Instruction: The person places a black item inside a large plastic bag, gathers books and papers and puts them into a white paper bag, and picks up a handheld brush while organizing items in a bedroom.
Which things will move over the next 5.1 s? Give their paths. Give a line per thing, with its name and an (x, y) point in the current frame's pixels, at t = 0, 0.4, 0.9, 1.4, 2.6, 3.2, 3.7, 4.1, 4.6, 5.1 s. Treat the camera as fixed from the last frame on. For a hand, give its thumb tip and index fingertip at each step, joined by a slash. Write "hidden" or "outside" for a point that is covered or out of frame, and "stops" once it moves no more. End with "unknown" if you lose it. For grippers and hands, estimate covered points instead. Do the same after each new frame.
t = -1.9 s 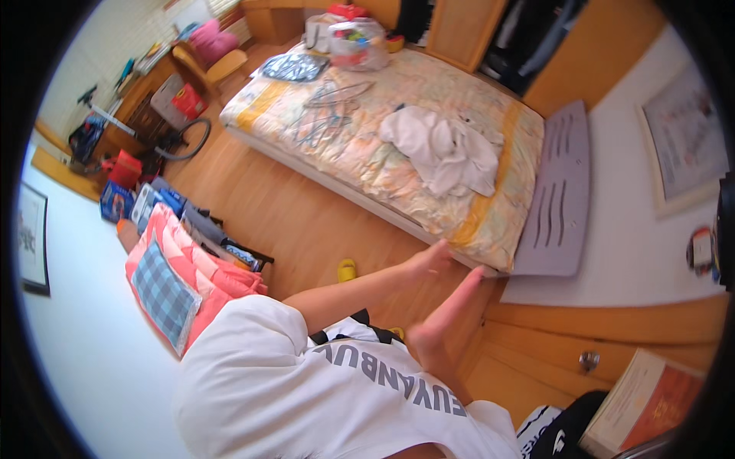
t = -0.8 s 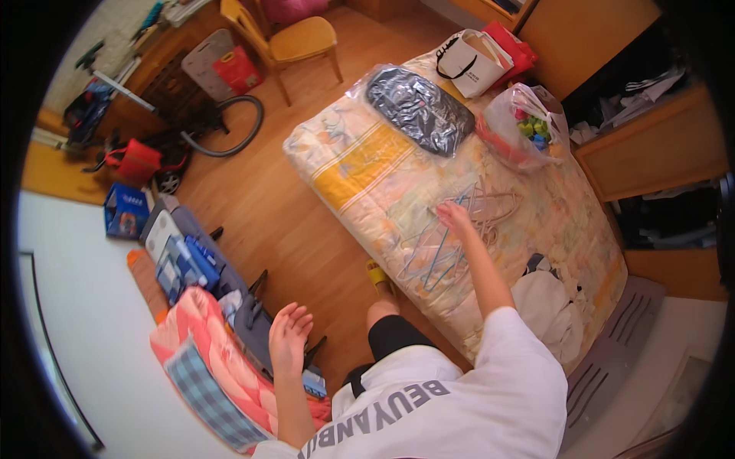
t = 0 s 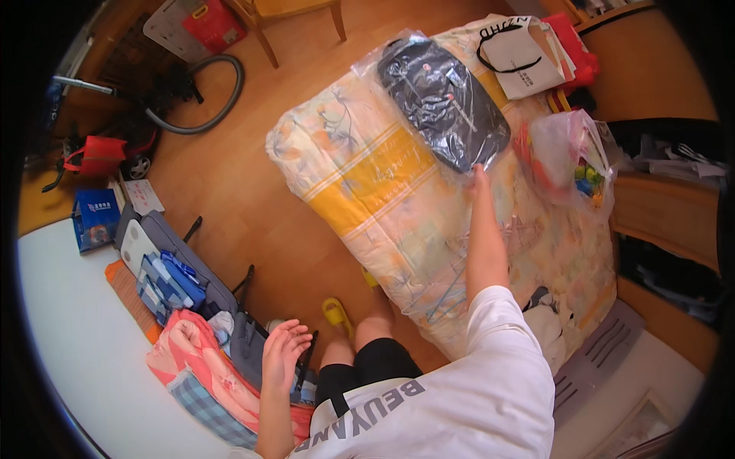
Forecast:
black backpack in clear plastic bag: (442, 103) (430, 114) (390, 180) (391, 176) (397, 164) (378, 182) (361, 172) (296, 97) outside hidden
small clear zip bag of parts: hidden hidden (424, 146) (434, 146) (483, 181) (329, 245) (158, 230) (61, 215) (68, 113) hidden
left hand: (284, 331)/(294, 323) (262, 305)/(274, 302) (243, 298)/(255, 295) (307, 266)/(317, 265) (453, 154)/(472, 166) (313, 226)/(332, 221) (160, 221)/(171, 208) (66, 214)/(69, 207) (68, 116)/(73, 109) unknown
right hand: (471, 161)/(470, 167) (431, 178)/(429, 186) (403, 248)/(421, 242) (427, 147)/(431, 143) (418, 225)/(452, 213) (405, 220)/(417, 214) (390, 246)/(409, 234) (349, 169)/(379, 147) (219, 1)/outside outside

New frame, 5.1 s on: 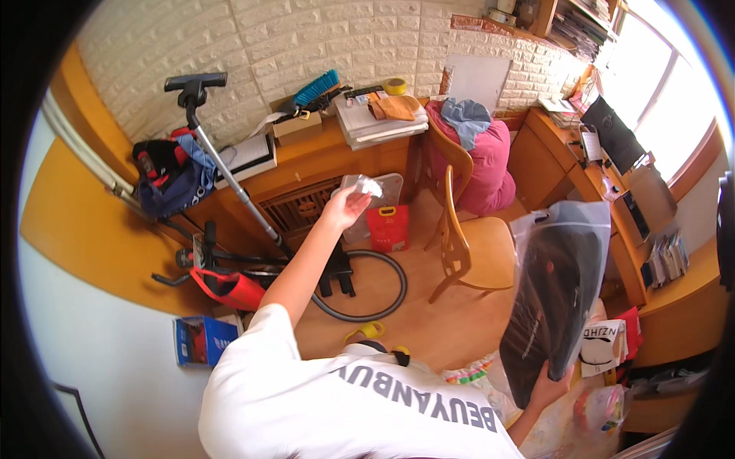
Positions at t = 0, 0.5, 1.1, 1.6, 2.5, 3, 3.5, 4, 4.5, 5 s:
black backpack in clear plastic bag: (554, 301) (515, 351) outside outside hidden hidden hidden hidden hidden outside
left hand: (352, 186)/(359, 189) (420, 152)/(425, 155) (503, 435)/(509, 434) outside unknown
right hand: (550, 361)/(566, 362) (489, 407)/(501, 416) outside outside unknown

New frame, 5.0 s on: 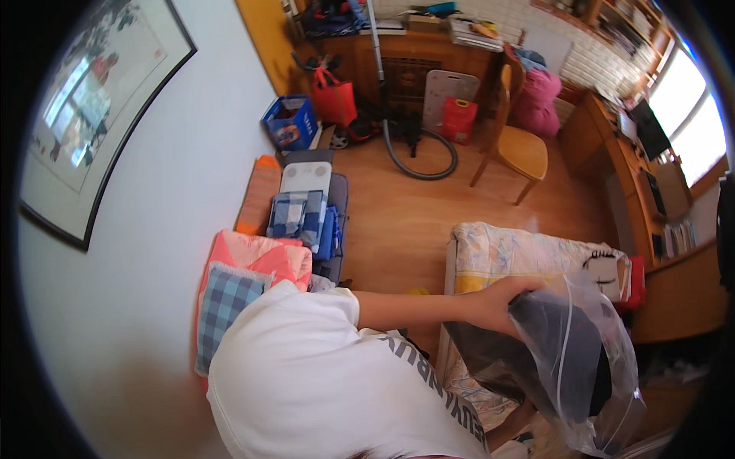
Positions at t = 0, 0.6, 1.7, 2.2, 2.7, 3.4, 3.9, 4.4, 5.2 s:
black backpack in clear plastic bag: (546, 350) (468, 181) (333, 36) (291, 73) (279, 82) (273, 74) (261, 55) (274, 98) (288, 105)
left hand: (525, 342)/(552, 298) (399, 153)/(408, 122) (295, 73)/(298, 77) (248, 110)/(242, 115) (249, 105)/(243, 99) (249, 95)/(243, 95) (239, 89)/(236, 91) (254, 133)/(254, 143) (288, 126)/(272, 128)
right hand: (525, 400)/(544, 409) (507, 251)/(526, 243) (365, 44)/(367, 43) (318, 56)/(317, 52) (297, 96)/(297, 92) (300, 80)/(299, 79) (290, 53)/(290, 50) (301, 90)/(302, 94) (310, 117)/(315, 123)

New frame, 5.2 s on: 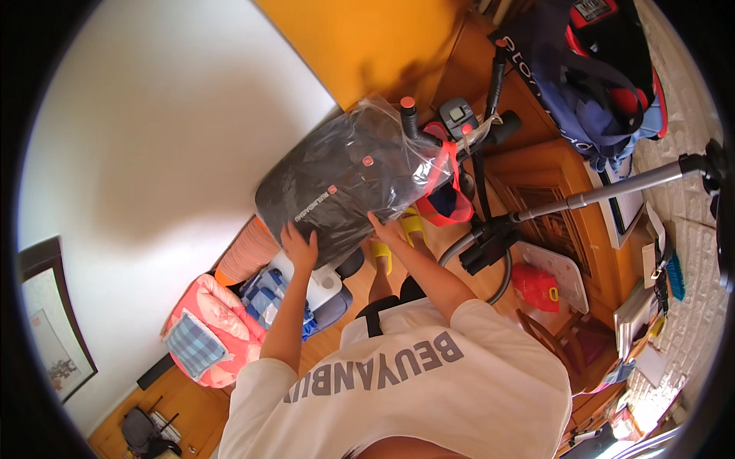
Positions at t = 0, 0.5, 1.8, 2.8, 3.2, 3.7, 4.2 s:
black backpack in clear plastic bag: (342, 184) (348, 181) (332, 195) (316, 273) hidden hidden hidden
left hand: (312, 234)/(288, 220) (337, 252)/(320, 228) (319, 328)/(306, 325) (310, 390)/(311, 386) (310, 447)/(303, 447) outside outside
right hand: (367, 217)/(375, 214) (390, 162)/(408, 145) (368, 151)/(370, 129) (332, 349)/(328, 347) (307, 449)/(319, 449) (310, 430)/(307, 427) (357, 417)/(356, 415)

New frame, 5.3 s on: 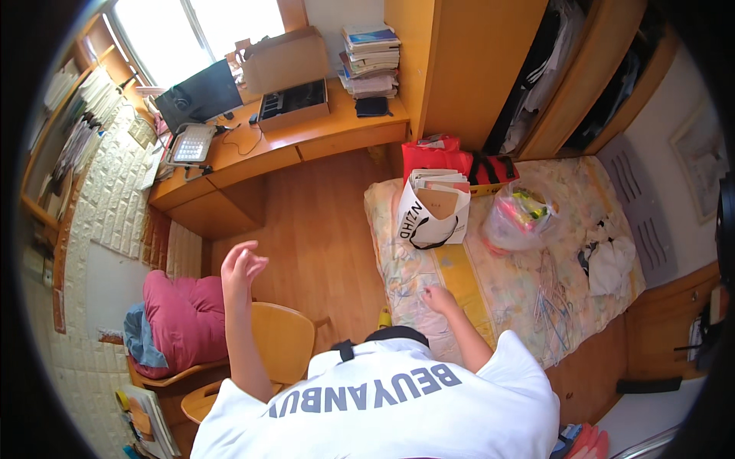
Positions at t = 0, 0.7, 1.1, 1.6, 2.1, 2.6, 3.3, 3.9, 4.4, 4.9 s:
white paper bag filled with papers: (434, 210) (434, 210) (434, 210) (434, 210) (434, 210) (434, 210) (434, 214) (434, 209) (435, 211) (440, 242)
small dark pouch: (372, 107) (372, 107) (372, 107) (371, 122) (293, 119) (283, 139) (291, 130) stops
left hand: (247, 253)/(255, 246) (269, 127)/(275, 127) (268, 106)/(273, 105) (288, 106)/(292, 107) (294, 125)/(297, 118) (301, 137)/(304, 135) (384, 186)/(381, 191) (404, 195)/(397, 197) (405, 199)/(403, 195) (436, 212)/(433, 216)
right hand: (425, 297)/(426, 293) (405, 230)/(410, 228) (379, 131)/(381, 130) (372, 121)/(384, 122) (297, 128)/(304, 121) (350, 209)/(354, 215) (453, 239)/(453, 246) (432, 191)/(435, 196) (436, 195)/(448, 201) (443, 268)/(451, 272)

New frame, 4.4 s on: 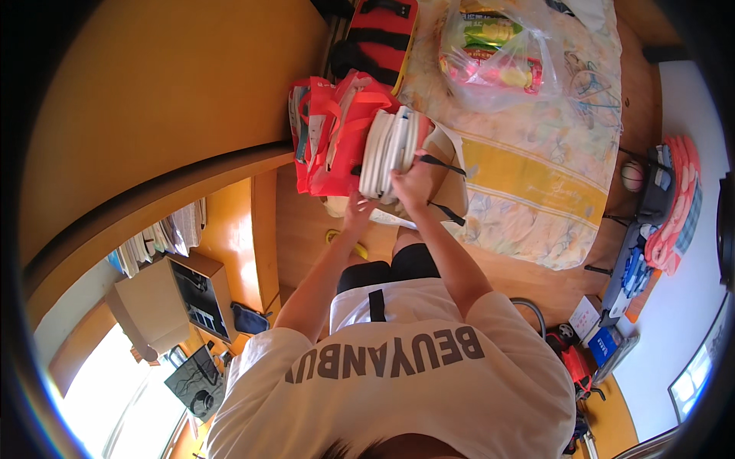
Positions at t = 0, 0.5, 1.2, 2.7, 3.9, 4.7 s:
white paper bag filled with papers: (411, 166) (464, 194) (448, 186) (517, 357) (554, 389) (587, 372)
red tote bag: (333, 133) (333, 133) (333, 133) (376, 155) hidden hidden
left hand: (376, 201)/(367, 195) (421, 179)/(424, 184) (412, 219)/(411, 207) (442, 211)/(447, 191) (630, 337)/(633, 329) (643, 342)/(646, 335)
right hand: (399, 170)/(416, 155) (492, 210)/(500, 202) (425, 217)/(414, 218) (502, 361)/(492, 365) (548, 397)/(544, 399) (584, 378)/(580, 379)

